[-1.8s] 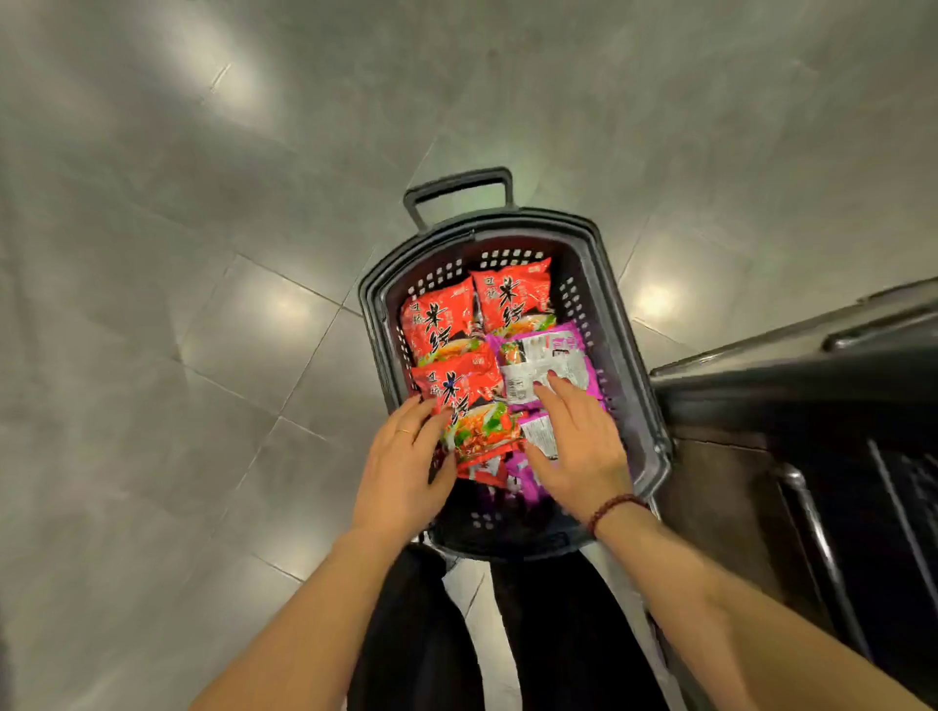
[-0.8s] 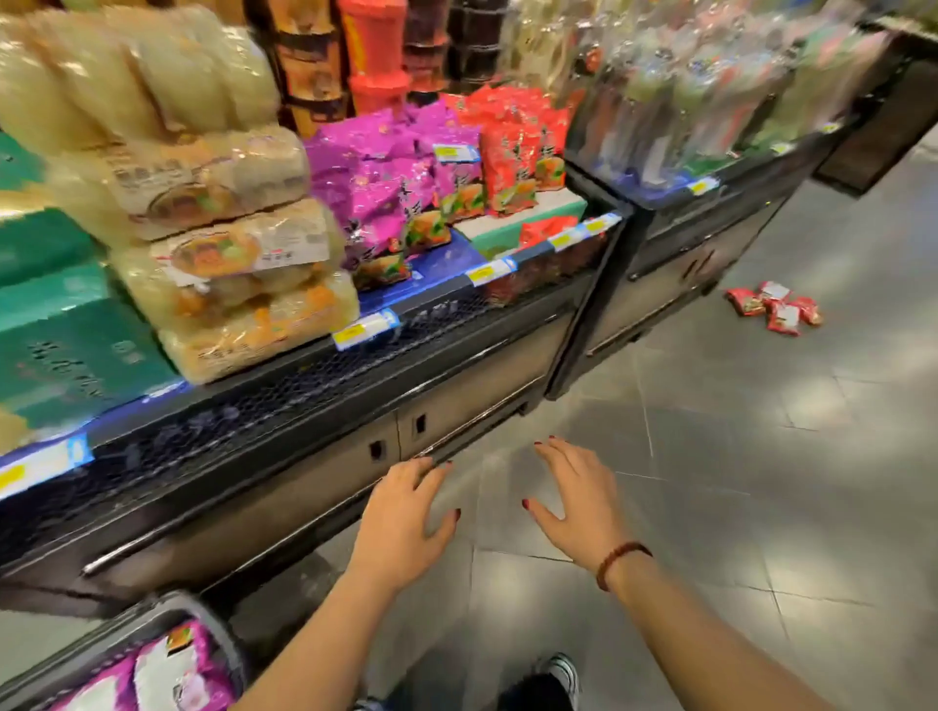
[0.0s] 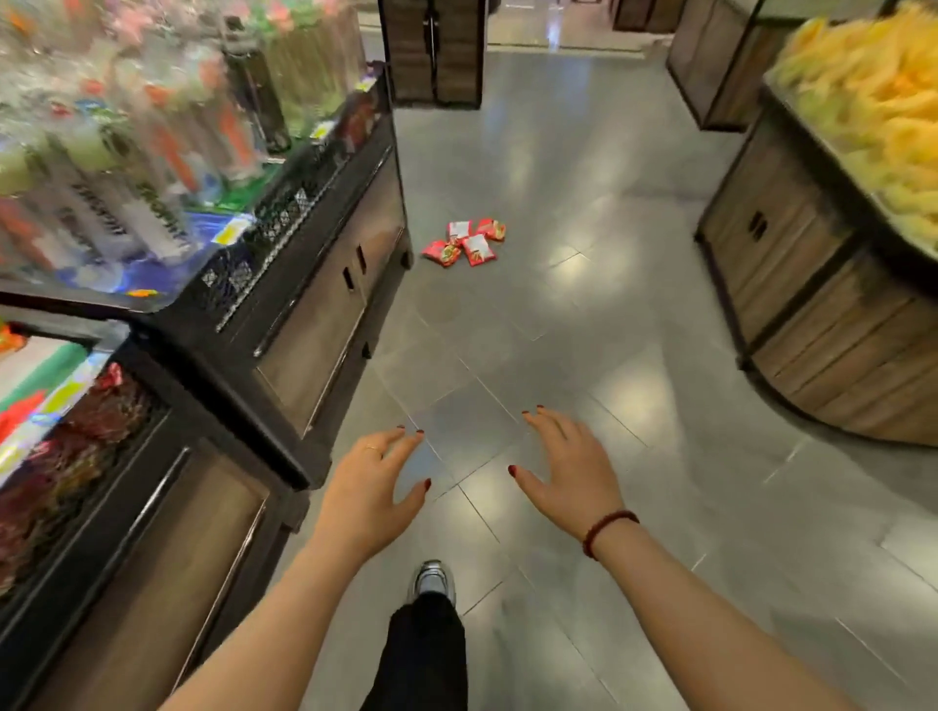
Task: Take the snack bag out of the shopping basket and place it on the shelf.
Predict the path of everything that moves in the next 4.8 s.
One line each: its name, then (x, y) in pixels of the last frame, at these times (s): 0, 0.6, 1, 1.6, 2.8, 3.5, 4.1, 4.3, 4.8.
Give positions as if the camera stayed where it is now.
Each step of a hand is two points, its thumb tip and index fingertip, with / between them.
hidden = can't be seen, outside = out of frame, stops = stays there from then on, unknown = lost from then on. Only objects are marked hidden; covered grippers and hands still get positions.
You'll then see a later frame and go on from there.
red rice noodle snack bag: (441, 252) (441, 252) (441, 252) (441, 252) (441, 252) (442, 251) (449, 192) (450, 152) (433, 78)
red rice noodle snack bag with white back label: (478, 249) (478, 249) (478, 249) (478, 249) (478, 249) (474, 249) (483, 185) (480, 144) (456, 74)
left hand: (424, 485)/(414, 438) (451, 265)/(446, 242) (474, 194)/(468, 177) (471, 141)/(463, 136) (447, 225)/(429, 223) (449, 253)/(435, 248) (454, 196)/(445, 186) (455, 154)/(446, 147) (444, 80)/(426, 73)
right hand: (513, 465)/(527, 414) (522, 252)/(530, 227) (533, 175)/(538, 159) (515, 131)/(517, 121) (480, 221)/(479, 218) (471, 251)/(472, 241) (480, 182)/(481, 176) (478, 142)/(476, 134) (454, 72)/(448, 63)

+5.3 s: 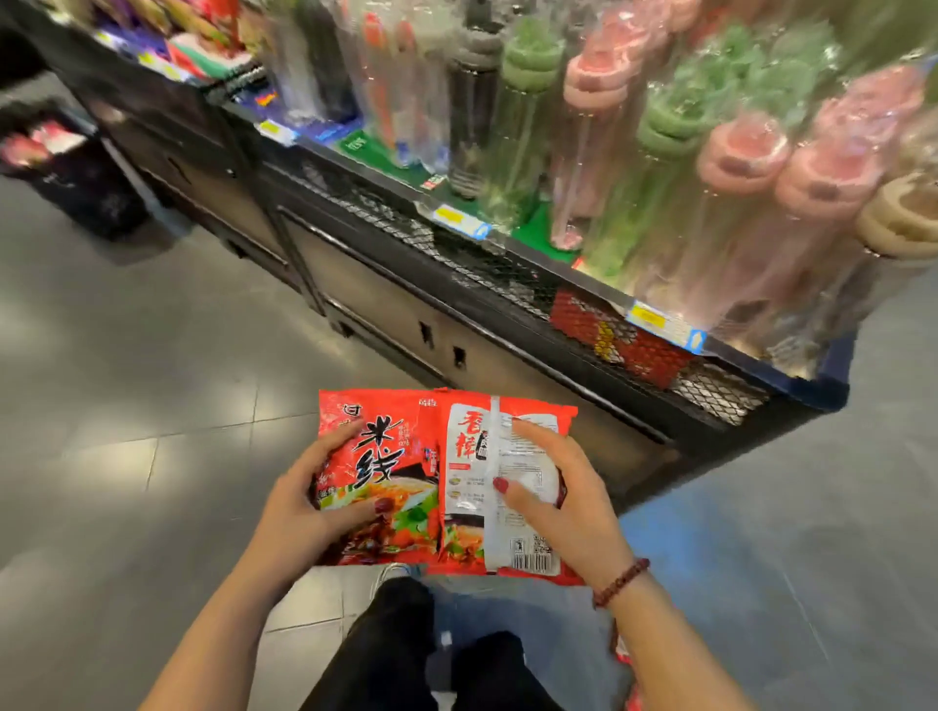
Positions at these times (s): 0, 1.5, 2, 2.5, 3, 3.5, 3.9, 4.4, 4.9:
red rice noodle snack bag: (381, 476) outside outside outside outside outside (10, 136) (28, 154) (12, 137)
red rice noodle snack bag with white back label: (504, 485) outside outside outside outside outside (56, 129) (78, 148) (72, 144)
left hand: (383, 510)/(366, 426) outside outside outside outside outside (15, 137)/(4, 134) (45, 157)/(28, 145) (20, 143)/(14, 132)
right hand: (499, 482)/(514, 429) outside outside outside outside outside (43, 124)/(47, 120) (68, 157)/(62, 145) (48, 134)/(50, 123)

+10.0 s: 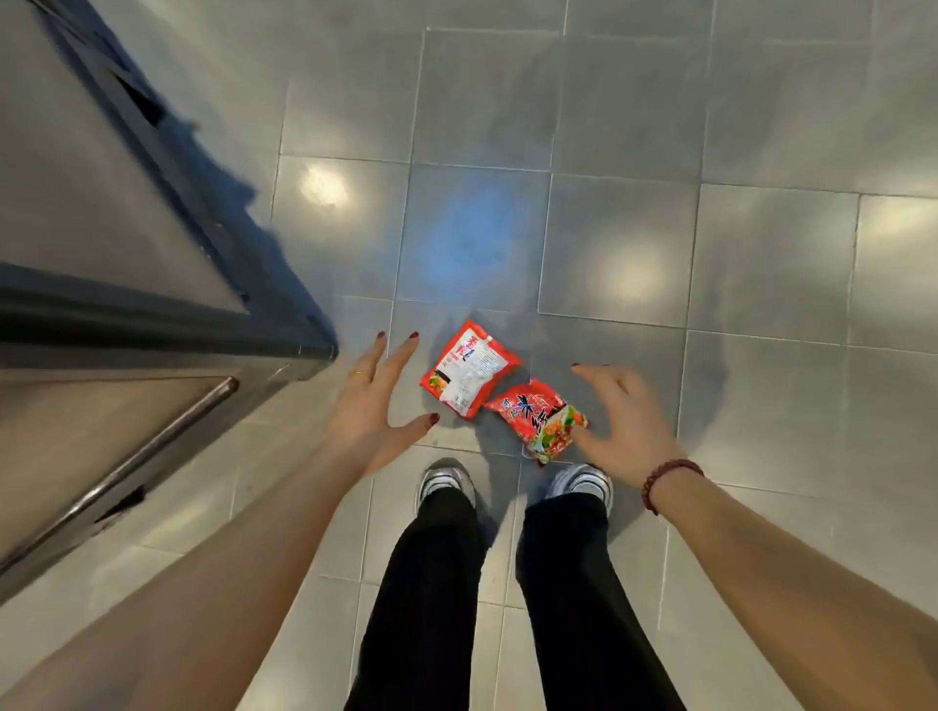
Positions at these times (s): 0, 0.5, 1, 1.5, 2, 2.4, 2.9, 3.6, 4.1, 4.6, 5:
red rice noodle snack bag with white back label: (469, 369) (476, 365) (474, 381) (460, 391) outside hidden hidden hidden hidden hidden hidden
red rice noodle snack bag: (539, 418) (533, 415) (532, 418) (559, 390) (369, 629) hidden hidden hidden hidden hidden hidden
left hand: (435, 409)/(410, 328) (469, 398)/(455, 348) (485, 398)/(465, 355) (480, 412)/(441, 357) outside unknown
right hand: (571, 427)/(575, 365) (540, 444)/(538, 386) (527, 437)/(542, 390) (550, 428)/(576, 358) outside/(326, 517) unknown

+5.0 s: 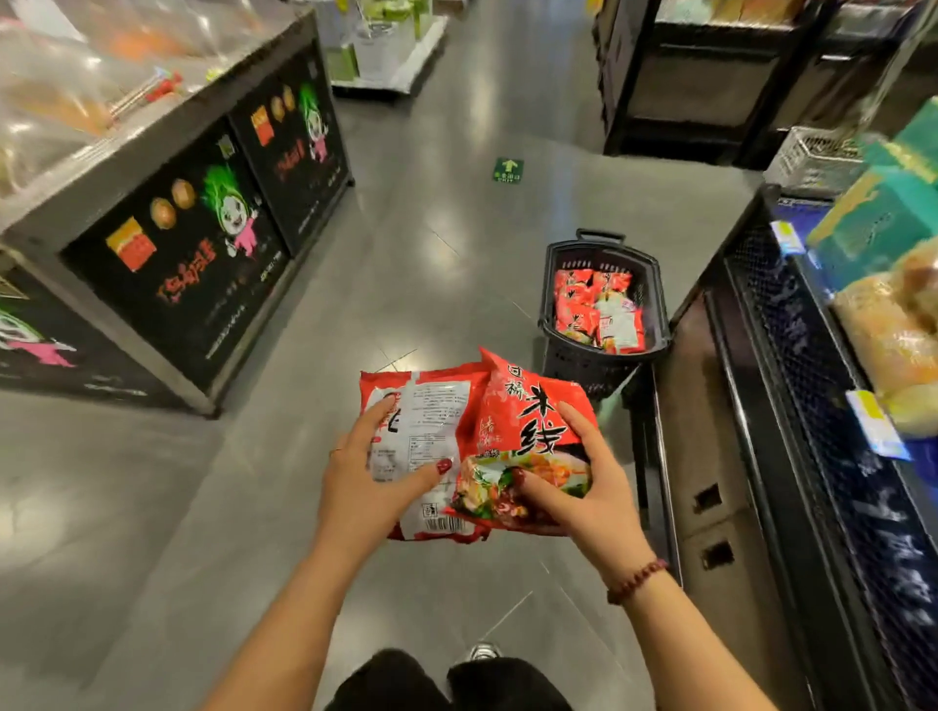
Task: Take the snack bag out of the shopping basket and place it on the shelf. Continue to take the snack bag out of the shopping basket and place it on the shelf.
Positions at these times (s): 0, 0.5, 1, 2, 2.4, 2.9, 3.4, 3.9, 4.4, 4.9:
red rice noodle snack bag with white back label: (425, 452) (424, 228) (459, 143) (575, 70) (640, 94) (693, 116) (651, 169) (625, 257) (617, 282) (521, 552)
red rice noodle snack bag: (525, 447) (484, 234) (506, 153) (595, 80) (650, 101) (674, 109) (619, 162) (589, 256) (575, 279) (578, 276)
left hand: (444, 471)/(395, 394) (432, 237)/(412, 200) (465, 143)/(452, 130) (575, 71)/(585, 63) (637, 96)/(658, 90) (682, 113)/(713, 119) (641, 163)/(663, 180) (618, 251)/(633, 271) (604, 277)/(607, 294) (612, 284)/(618, 301)
right hand: (513, 481)/(553, 408) (472, 240)/(506, 209) (496, 157)/(522, 131) (583, 85)/(610, 75) (637, 102)/(666, 101) (670, 108)/(684, 112) (624, 152)/(618, 161) (596, 245)/(585, 261) (599, 279)/(590, 294) (593, 277)/(586, 291)

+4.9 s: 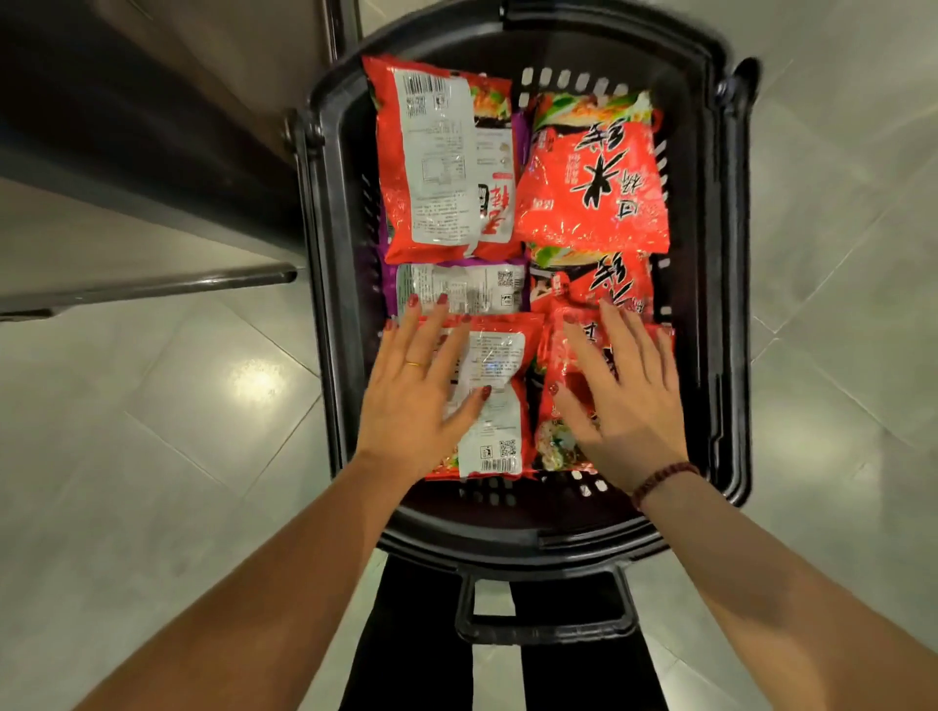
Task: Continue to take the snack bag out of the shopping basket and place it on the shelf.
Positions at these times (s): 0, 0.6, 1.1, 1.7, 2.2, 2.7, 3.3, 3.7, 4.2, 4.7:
black plastic shopping basket: (525, 286) (521, 295) (594, 352) outside outside outside outside outside outside outside
red rice noodle snack bag with white back label: (476, 393) (476, 393) (476, 393) (476, 393) (476, 393) (476, 393) (476, 393) (476, 393) (476, 393) outside
red rice noodle snack bag: (604, 388) (604, 388) (604, 388) (604, 388) (604, 388) (604, 388) (604, 388) (604, 388) (604, 388) outside
left hand: (483, 380)/(460, 315) (386, 361)/(316, 285) (422, 378)/(356, 276) outside outside outside outside outside outside outside
right hand: (559, 379)/(572, 317) (683, 318)/(736, 242) (769, 373)/(841, 285) outside unknown

